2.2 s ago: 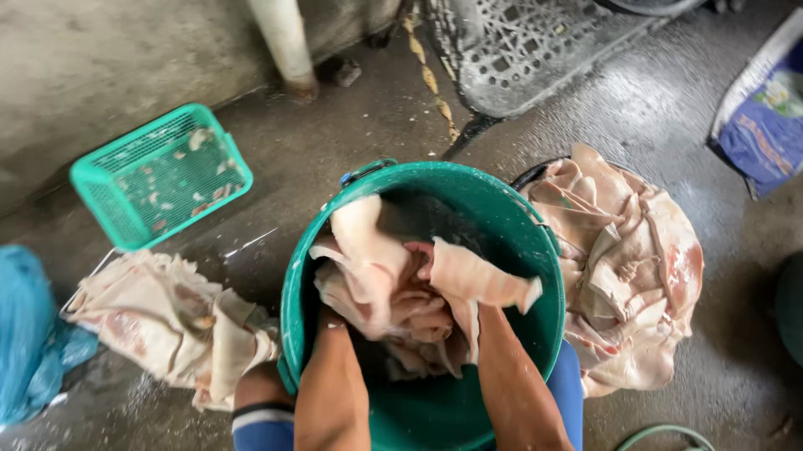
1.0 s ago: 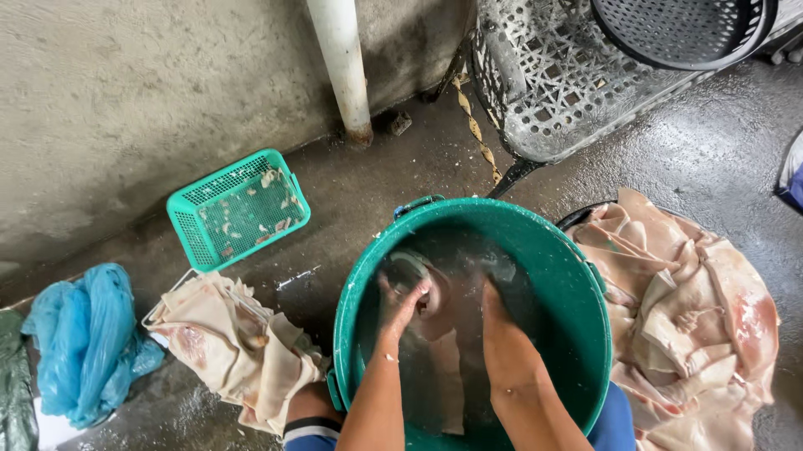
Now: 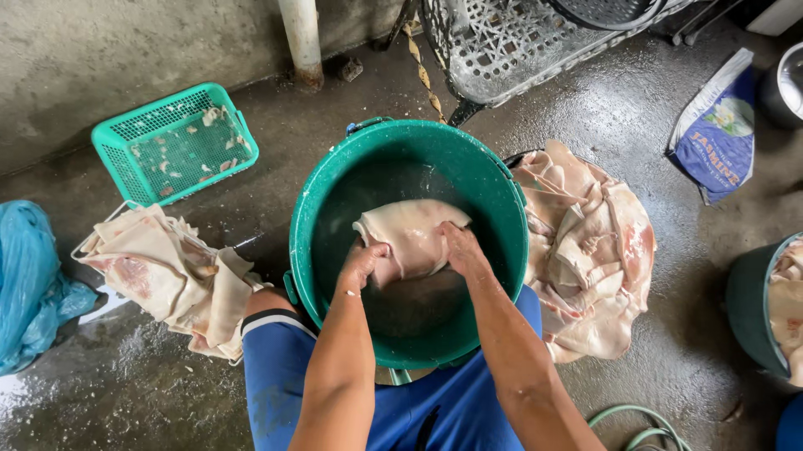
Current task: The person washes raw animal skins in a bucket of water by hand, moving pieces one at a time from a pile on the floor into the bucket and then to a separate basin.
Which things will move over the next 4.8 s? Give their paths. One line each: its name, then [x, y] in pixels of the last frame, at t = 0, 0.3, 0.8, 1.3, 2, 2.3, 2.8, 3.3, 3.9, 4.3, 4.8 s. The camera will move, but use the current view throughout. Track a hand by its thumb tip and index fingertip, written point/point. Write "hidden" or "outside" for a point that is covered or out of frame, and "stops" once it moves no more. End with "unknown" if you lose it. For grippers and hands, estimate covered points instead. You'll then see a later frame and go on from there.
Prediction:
pale skin sheet with red stamp: [412, 236] [411, 249] [436, 262] [397, 248] [391, 249] [399, 241] [419, 237] [426, 259] [431, 280] [437, 275] [433, 268]
left hand: [388, 247]/[379, 229] [386, 246]/[386, 244] [381, 246]/[372, 242] [375, 256]/[366, 249] [367, 258]/[352, 247] [376, 250]/[368, 231] [394, 254]/[393, 248] [399, 245]/[399, 238] [438, 275]/[428, 251] [424, 267]/[424, 263] [420, 270]/[418, 261]
right hand: [440, 229]/[436, 230] [435, 257]/[435, 260] [479, 254]/[482, 253] [440, 215]/[448, 222] [412, 236]/[419, 237] [425, 232]/[423, 231] [442, 220]/[441, 219] [450, 240]/[448, 236] [449, 292]/[445, 283] [473, 277]/[500, 249] [435, 288]/[429, 276]

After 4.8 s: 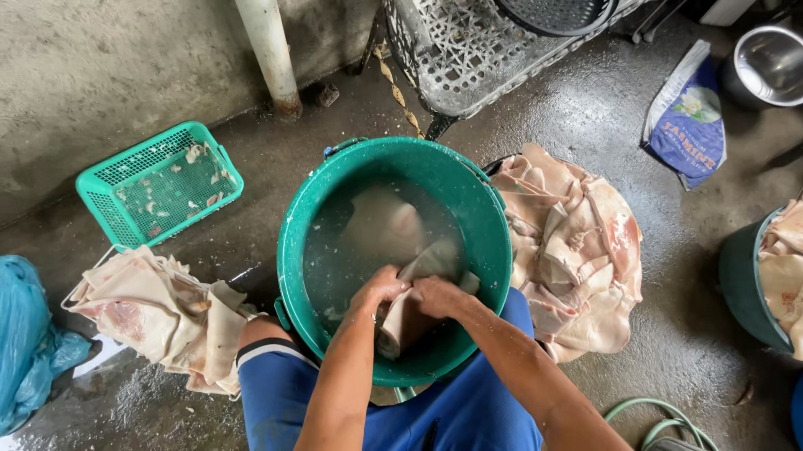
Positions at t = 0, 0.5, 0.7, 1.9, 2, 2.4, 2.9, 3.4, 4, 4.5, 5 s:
pale skin sheet with red stamp: [420, 282] [412, 284] [390, 284] [418, 288] [413, 276] [376, 275] [364, 254] [349, 257] hidden hidden hidden
small pink-patched skin piece: hidden [406, 321] [418, 330] [435, 349] [447, 338] [437, 316] [434, 324] [462, 279] [386, 257] [386, 267] [377, 218]
left hand: [408, 286]/[406, 276] [398, 281]/[391, 272] [371, 273]/[366, 270] [438, 284]/[428, 280] [425, 269]/[414, 270] [385, 261]/[378, 264] [376, 261]/[366, 265] [363, 259]/[357, 263] [371, 257]/[364, 249] [366, 249]/[368, 247] [371, 228]/[355, 221]
right hand: [423, 302]/[417, 291] [429, 323]/[422, 319] [430, 346]/[413, 332] [476, 375]/[453, 362] [480, 362]/[456, 349] [461, 330]/[448, 320] [394, 287]/[386, 274] [468, 233]/[474, 216] [396, 235]/[415, 225] [400, 234]/[397, 240] [422, 216]/[414, 211]

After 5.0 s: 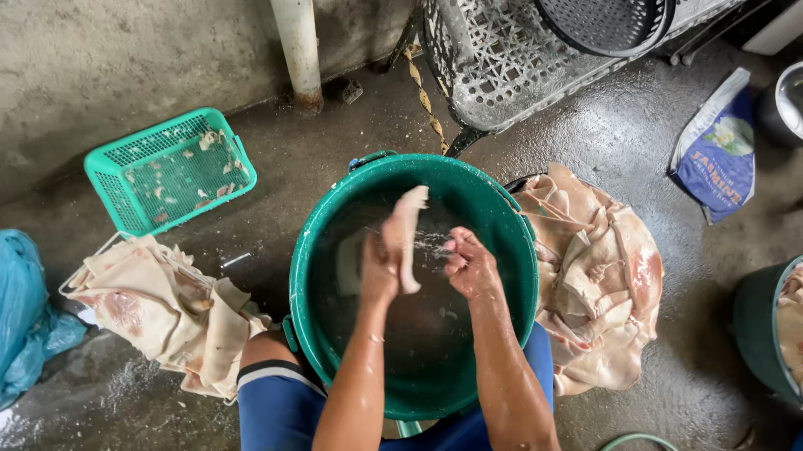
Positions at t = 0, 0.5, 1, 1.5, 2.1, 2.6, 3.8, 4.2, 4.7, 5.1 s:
pale skin sheet with red stamp: hidden hidden [415, 258] [409, 295] [390, 278] [387, 291] [399, 261] [397, 265] [387, 288] [423, 276]
small pink-patched skin piece: [406, 236] [390, 247] hidden hidden hidden hidden hidden hidden hidden hidden
left hand: [401, 246]/[382, 235] [382, 278]/[362, 267] [389, 277]/[375, 275] [383, 273]/[386, 278] [376, 285]/[375, 291] [372, 299]/[361, 302] [365, 282]/[382, 277] [367, 271]/[371, 279] [366, 289]/[361, 293] [405, 293]/[394, 287]
right hand: [454, 239]/[447, 232] [396, 268]/[396, 262] [424, 252]/[441, 240] [421, 261]/[429, 258] [443, 265]/[449, 262] [421, 248]/[428, 244] [387, 277]/[397, 261] [386, 267]/[388, 264] [400, 258]/[398, 253] [421, 284]/[419, 276]

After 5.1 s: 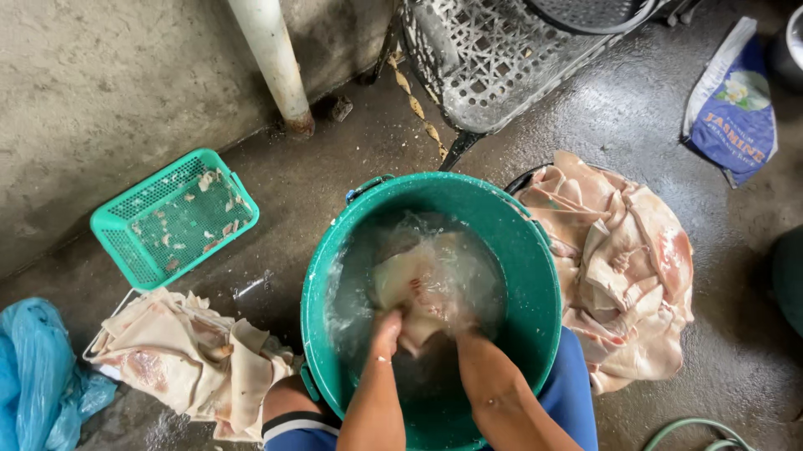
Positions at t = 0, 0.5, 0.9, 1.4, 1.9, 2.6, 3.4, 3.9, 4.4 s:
pale skin sheet with red stamp: [420, 288] [427, 240] [416, 286] [401, 290] [406, 274] [408, 275] [392, 281] [388, 271] [416, 254]
left hand: [403, 308]/[392, 303] [392, 272]/[395, 255] [394, 291]/[381, 278] [386, 302]/[387, 299] [382, 284]/[388, 284] [380, 278]/[359, 252] [389, 255]/[388, 237] [392, 250]/[391, 235] [419, 236]/[416, 224]
right hand: [419, 297]/[417, 288] [463, 277]/[468, 251] [446, 287]/[452, 254] [426, 304]/[427, 282] [425, 279]/[434, 258] [453, 288]/[452, 270] [473, 335]/[463, 285] [474, 330]/[464, 298] [509, 322]/[511, 288]

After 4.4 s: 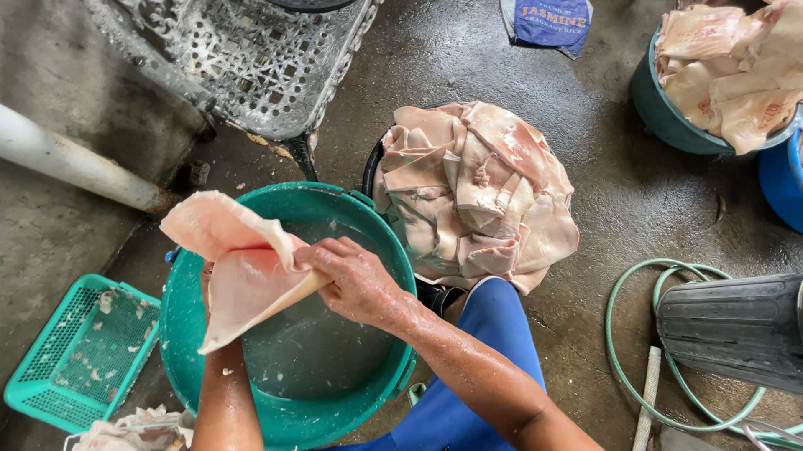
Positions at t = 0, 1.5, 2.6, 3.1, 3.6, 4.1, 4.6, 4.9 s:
pale skin sheet with red stamp: [248, 263] [447, 185] [456, 190] stops
folded pinkish skin piece: hidden hidden hidden hidden [339, 340] [366, 345] [346, 333] [329, 307]
flat rectangular skin piece: hidden hidden hidden hidden [97, 300] [147, 326] [140, 305] [140, 305]
left hand: [244, 247]/[247, 236] [470, 219]/[465, 188] [314, 300]/[309, 299] [317, 310]/[316, 319] [278, 286]/[304, 278] [269, 314]/[280, 306] [276, 300]/[299, 296] [272, 300]/[305, 297]
right hand: [327, 284]/[299, 258] [480, 211]/[485, 198] [374, 268]/[389, 252] [383, 280]/[393, 271] [315, 270]/[314, 258] [344, 301]/[361, 291] [358, 285]/[360, 305] [342, 244]/[349, 257]

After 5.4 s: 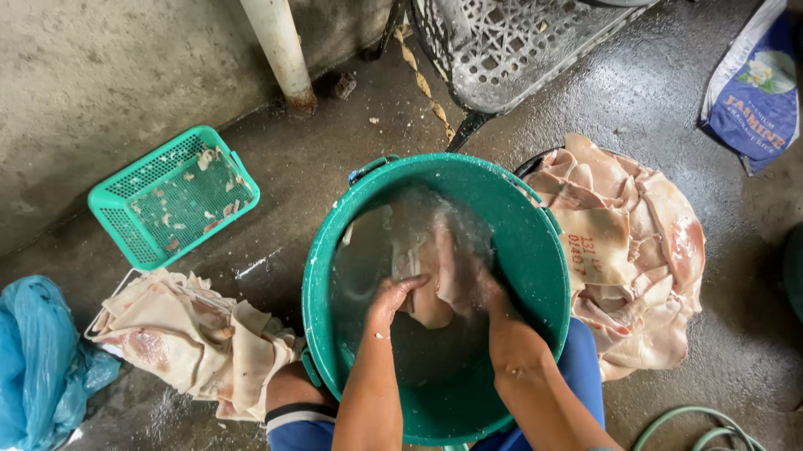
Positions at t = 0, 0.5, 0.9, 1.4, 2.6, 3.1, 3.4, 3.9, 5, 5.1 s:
folded pinkish skin piece: [437, 273] [425, 269] [413, 268] [411, 283] [388, 299] [387, 298] [389, 312] [401, 305] [411, 289] [409, 288]
left hand: [421, 281]/[413, 279] [413, 284]/[403, 286] [415, 287]/[407, 289] [414, 292]/[405, 285] [390, 283]/[390, 271] [385, 288]/[387, 272] [401, 303]/[403, 268] [393, 298]/[389, 292] [409, 309]/[396, 291] [408, 307]/[395, 290]
right hand: [472, 244]/[457, 243] [413, 247]/[424, 200] [412, 260]/[420, 239] [420, 306]/[418, 293] [421, 299]/[414, 294] [425, 303]/[419, 299] [411, 336]/[402, 328] [400, 318]/[422, 278] [426, 302]/[428, 266] [425, 302]/[428, 266]

